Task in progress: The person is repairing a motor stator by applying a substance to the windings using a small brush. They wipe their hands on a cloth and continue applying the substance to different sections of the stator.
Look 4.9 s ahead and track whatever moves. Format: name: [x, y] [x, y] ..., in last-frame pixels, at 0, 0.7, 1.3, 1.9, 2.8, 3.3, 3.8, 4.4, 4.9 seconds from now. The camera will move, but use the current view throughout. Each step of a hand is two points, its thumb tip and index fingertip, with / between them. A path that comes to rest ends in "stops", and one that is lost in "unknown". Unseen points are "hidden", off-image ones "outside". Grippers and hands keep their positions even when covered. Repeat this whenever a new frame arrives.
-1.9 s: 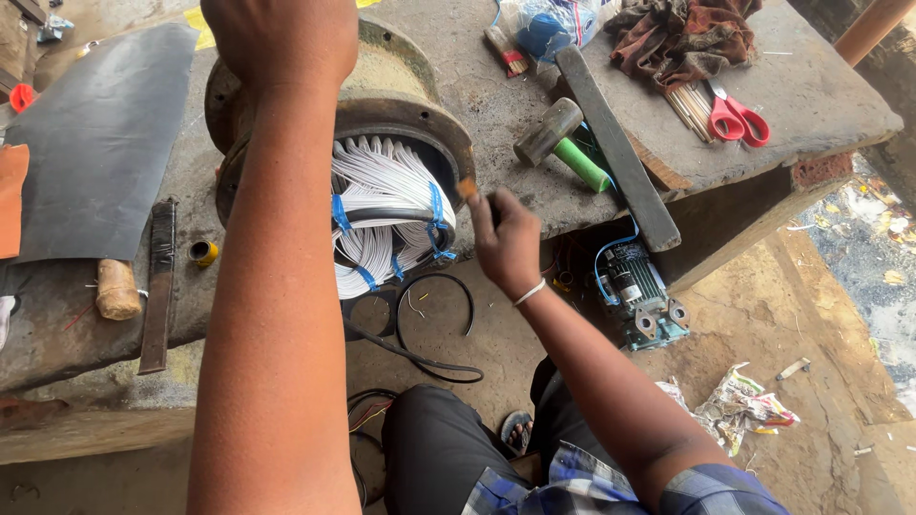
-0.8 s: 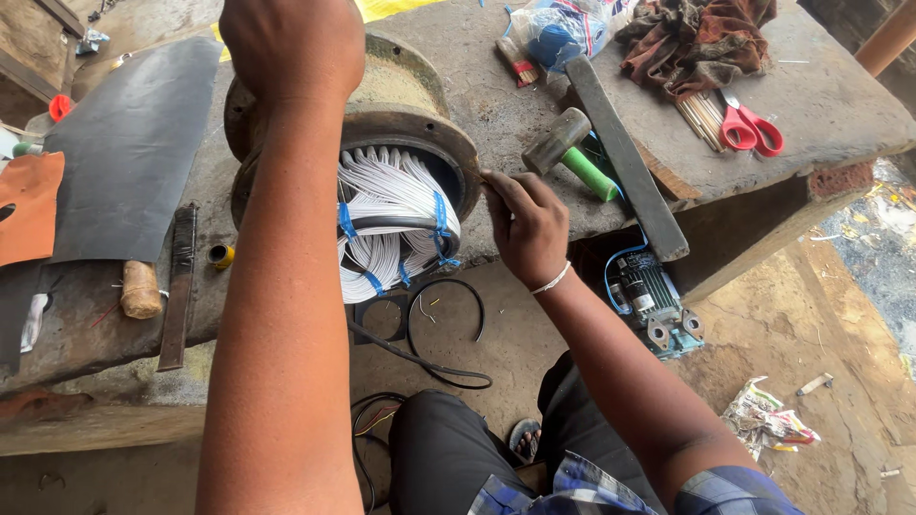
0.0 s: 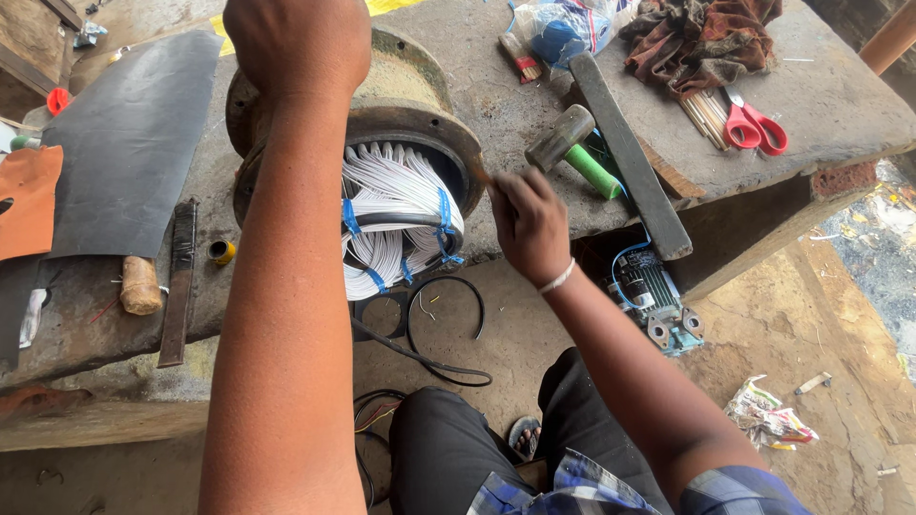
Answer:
small flat metal scraper with orange tip: [490, 183] [473, 153] [483, 193] [487, 186] [486, 165] [479, 152] [486, 204] [467, 230] [467, 234]
right hand: [488, 190]/[491, 185] [481, 174]/[485, 164] [486, 195]/[493, 198] [490, 200]/[505, 197] [488, 166]/[505, 171] [485, 160]/[500, 163] [489, 208]/[501, 195] [470, 224]/[476, 225] [468, 227]/[474, 225]

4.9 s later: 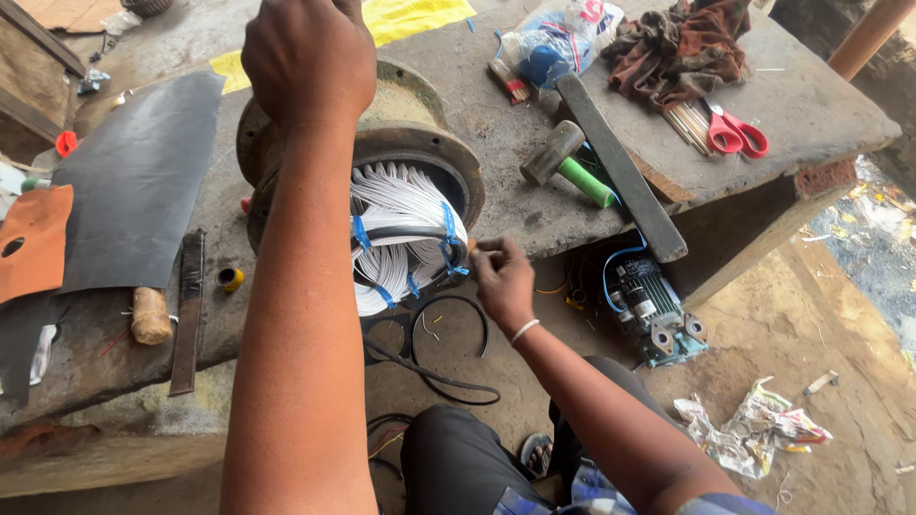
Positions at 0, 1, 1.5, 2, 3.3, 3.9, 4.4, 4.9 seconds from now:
small flat metal scraper with orange tip: [474, 248] [482, 222] [465, 271] [444, 287] [486, 237] [491, 211] [500, 184] [493, 158]
left hand: outside/[323, 18] outside/[340, 33] outside/[340, 21] outside/[323, 16] outside/[322, 18] outside/[331, 13] outside/[337, 6] outside
right hand: [474, 240]/[480, 238] [477, 245]/[485, 223] [470, 262]/[473, 246] [441, 289]/[448, 274] [484, 241]/[482, 218] [491, 233]/[490, 210] [503, 210]/[496, 188] [500, 187]/[487, 161]

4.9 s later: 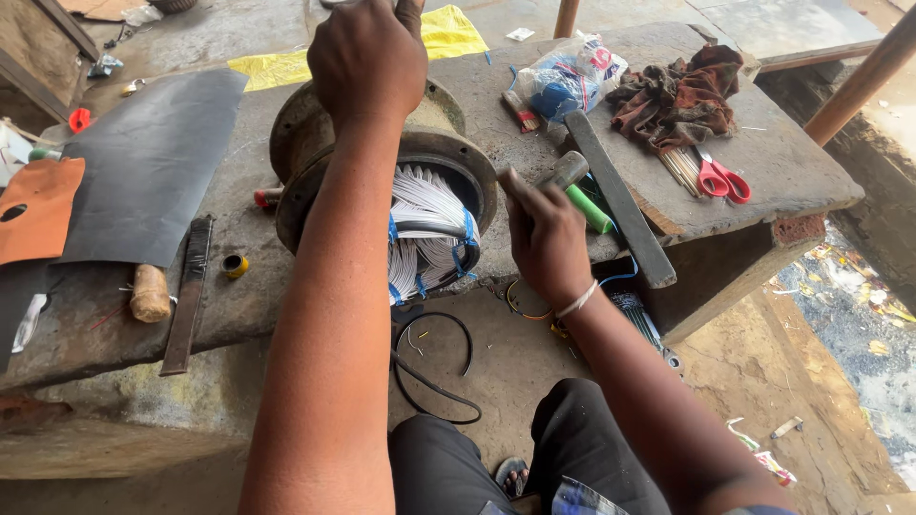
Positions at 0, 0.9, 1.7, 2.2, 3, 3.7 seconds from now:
small flat metal scraper with orange tip: [505, 179] [503, 198] [500, 153] [518, 174] [556, 247] [532, 237]
left hand: outside/[387, 21] outside/[391, 38] outside/[394, 39] outside/[392, 24] outside/[391, 13] outside/[387, 6]
right hand: [511, 205]/[502, 179] [504, 217]/[495, 186] [503, 186]/[499, 156] [517, 182]/[508, 162] [560, 262]/[576, 232] [591, 324]/[526, 340]

